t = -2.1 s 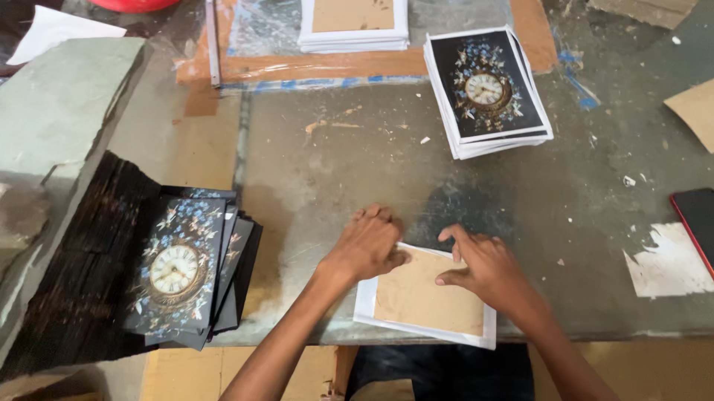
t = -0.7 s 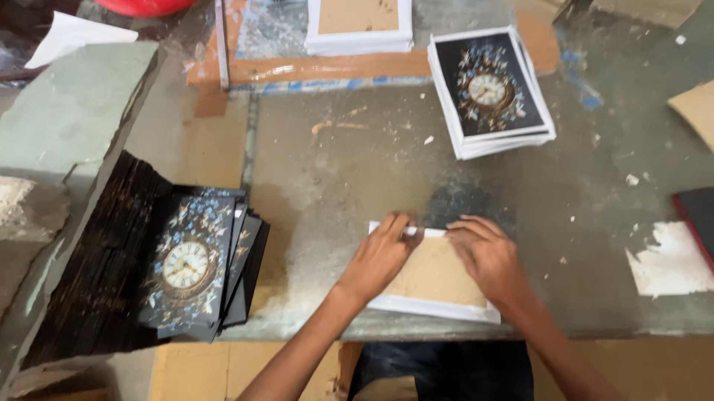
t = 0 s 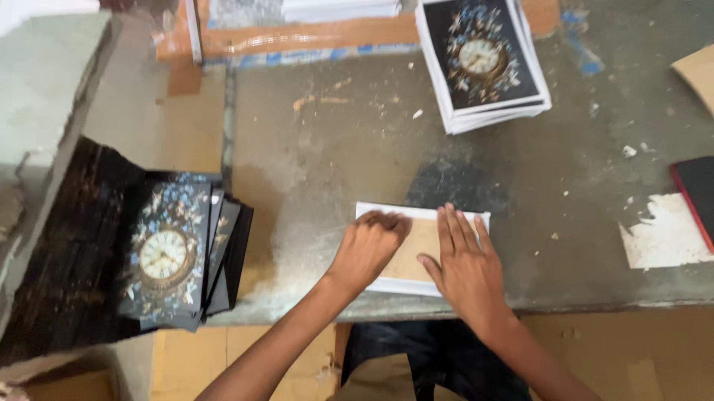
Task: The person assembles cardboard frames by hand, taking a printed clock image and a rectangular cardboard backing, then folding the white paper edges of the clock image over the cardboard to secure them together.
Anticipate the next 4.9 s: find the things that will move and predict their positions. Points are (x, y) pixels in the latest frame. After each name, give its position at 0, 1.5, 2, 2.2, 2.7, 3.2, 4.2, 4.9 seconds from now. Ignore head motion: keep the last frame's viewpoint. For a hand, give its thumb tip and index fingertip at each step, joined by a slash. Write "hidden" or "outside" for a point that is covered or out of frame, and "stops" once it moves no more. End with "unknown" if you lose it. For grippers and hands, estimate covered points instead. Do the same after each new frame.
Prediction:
clock print with cardboard backing: (422, 251) (461, 224) (541, 256) (521, 234) (475, 267) (432, 263) (411, 225) (415, 225)
left hand: (390, 241)/(397, 227) (365, 236)/(367, 229) (325, 297)/(313, 249) (323, 286)/(311, 241) (320, 278)/(309, 241) (404, 252)/(419, 235) (383, 233)/(395, 206) (386, 243)/(355, 205)
right hand: (419, 258)/(446, 212) (490, 250)/(491, 241) (545, 260)/(568, 248) (535, 258)/(562, 242) (501, 281)/(507, 256) (443, 250)/(441, 216) (411, 231)/(410, 203) (436, 236)/(469, 185)

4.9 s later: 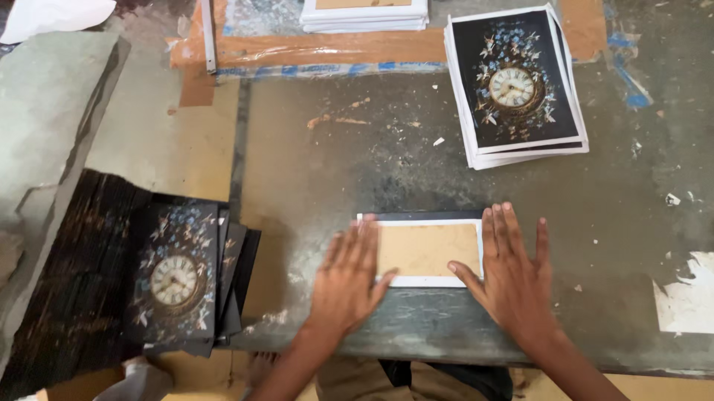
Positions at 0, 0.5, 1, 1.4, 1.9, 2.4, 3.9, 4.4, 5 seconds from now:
clock print with cardboard backing: (428, 250) (422, 255) (415, 253) (423, 284) (419, 281) (417, 283) (410, 299) (408, 301) (407, 295)
left hand: (395, 268)/(365, 221) (394, 221)/(373, 213) (396, 237)/(381, 260) (394, 217)/(409, 232) (397, 212)/(407, 221) (398, 226)/(405, 217) (448, 213)/(440, 179) (487, 217)/(471, 202) (447, 234)/(412, 237)
right hand: (450, 263)/(493, 211) (437, 274)/(512, 209) (433, 279)/(526, 239) (477, 224)/(453, 233) (458, 220)/(445, 227) (447, 242)/(444, 228) (407, 302)/(453, 241) (406, 306)/(473, 242) (397, 327)/(466, 266)

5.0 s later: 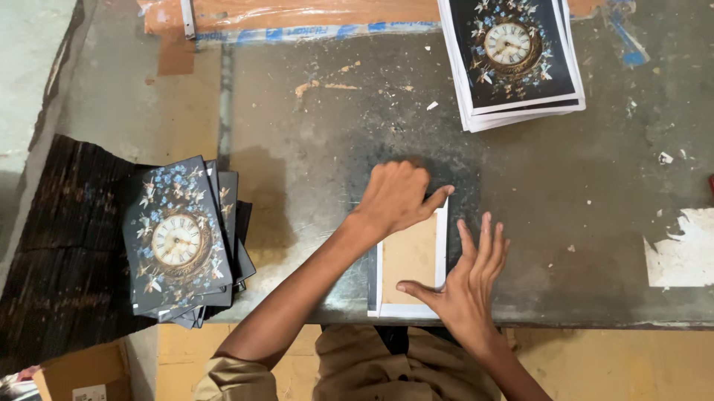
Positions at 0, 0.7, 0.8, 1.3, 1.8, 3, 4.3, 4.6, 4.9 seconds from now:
clock print with cardboard backing: (408, 254) (412, 180) (416, 194) (418, 224) (404, 224) (403, 233) (401, 240) (399, 244) (389, 243)
left hand: (449, 192)/(413, 197) (399, 236)/(399, 224) (396, 245)/(398, 237) (391, 270)/(383, 267) (378, 157)/(392, 174) (392, 206)/(401, 177) (422, 95)/(414, 92) (470, 166)/(459, 146) (417, 139)/(403, 119)
right hand: (399, 285)/(469, 223) (451, 207)/(447, 187) (450, 200)/(440, 202) (466, 171)/(446, 182) (461, 169)/(439, 180) (417, 218)/(426, 168) (402, 242)/(447, 177) (404, 240)/(453, 182) (381, 275)/(434, 201)

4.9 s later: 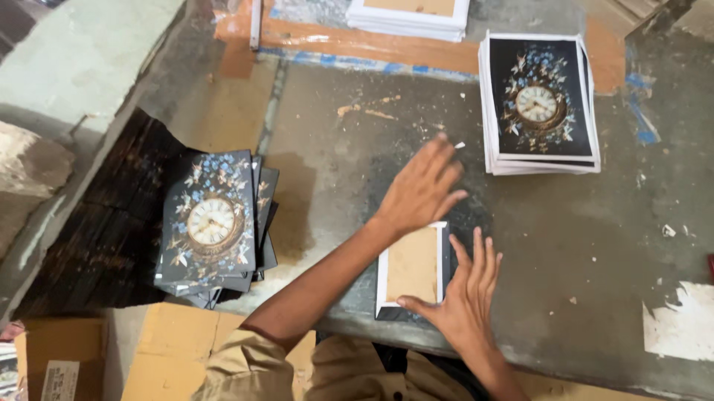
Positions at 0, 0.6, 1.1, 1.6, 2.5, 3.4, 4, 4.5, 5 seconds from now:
clock print with cardboard backing: (412, 267) (421, 272) (374, 186) (214, 203) (206, 211) stops
clock print with cardboard backing: (539, 99) (539, 99) (539, 99) (539, 99) (562, 74) (593, 115) (519, 200) (455, 256) (463, 252)
left hand: (456, 176)/(445, 156) (456, 225)/(429, 206) (322, 191)/(316, 146) (283, 250)/(247, 199) (374, 235)/(377, 212) (586, 155)/(620, 148) (490, 234)/(533, 210) (498, 282)/(503, 241) (437, 234)/(416, 191)
right hand: (399, 297)/(462, 236) (402, 316)/(461, 259) (432, 290)/(488, 263) (514, 155)/(543, 127) (565, 106)/(570, 104) (626, 178)/(659, 163) (582, 224)/(619, 199) (523, 247)/(497, 243) (538, 245)/(520, 230)

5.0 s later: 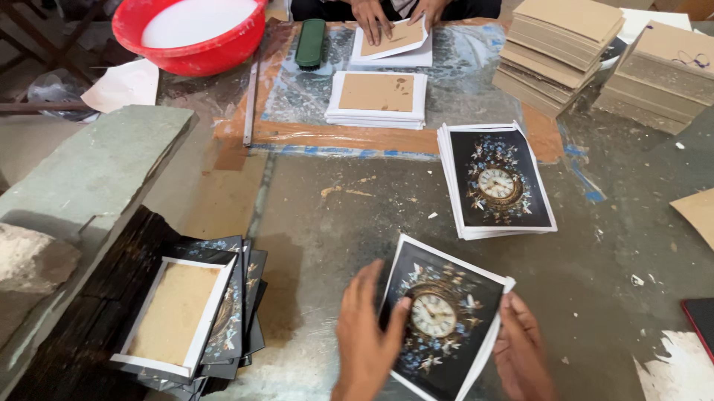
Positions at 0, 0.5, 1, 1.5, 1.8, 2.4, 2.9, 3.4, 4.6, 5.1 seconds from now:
clock print with cardboard backing: (440, 317) (451, 328) (435, 322) (434, 309) (427, 308) (422, 317) (417, 290) (423, 307) (419, 332) (413, 325)
clock print with cardboard backing: hidden hidden hidden hidden hidden hidden hidden hidden (446, 312) (428, 315)
left hand: (408, 305)/(383, 265) (396, 302)/(405, 305) (425, 303)/(415, 277) (457, 318)/(450, 286) (451, 310)/(448, 288) (453, 299)/(441, 295) (457, 288)/(452, 277) (455, 282)/(451, 276) (442, 287)/(436, 285) (419, 289)/(418, 287)
right hand: (506, 303)/(488, 290) (524, 295)/(503, 288) (487, 310)/(476, 306) (474, 303)/(464, 297) (463, 299)/(459, 292) (470, 293)/(470, 294) (462, 268)/(466, 263) (476, 285)/(471, 277) (469, 295)/(473, 289) (452, 295)/(456, 288)

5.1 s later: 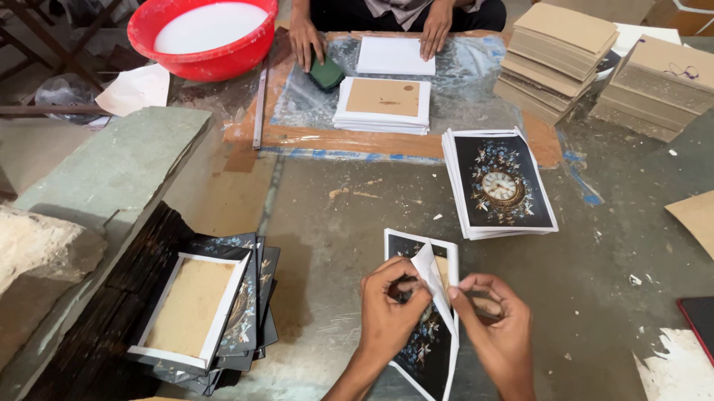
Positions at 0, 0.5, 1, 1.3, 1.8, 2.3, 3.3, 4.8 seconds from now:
clock print with cardboard backing: (422, 314) (429, 312) (325, 254) (314, 235) (369, 341) (384, 321) (408, 288) (412, 303)
clock print with cardboard backing: (433, 310) (441, 308) (524, 224) (512, 198) (501, 195) stops
left hand: (425, 285)/(424, 283) (416, 290)/(408, 288) (236, 306)/(245, 268) (289, 273)/(295, 258) (425, 314)/(429, 304) unknown
right hand: (455, 292)/(460, 286) (459, 298)/(460, 284) (576, 230)/(568, 227) (553, 202)/(580, 192) (436, 282)/(447, 256) (384, 288)/(385, 259) (409, 279)/(422, 246) (422, 328)/(461, 277)

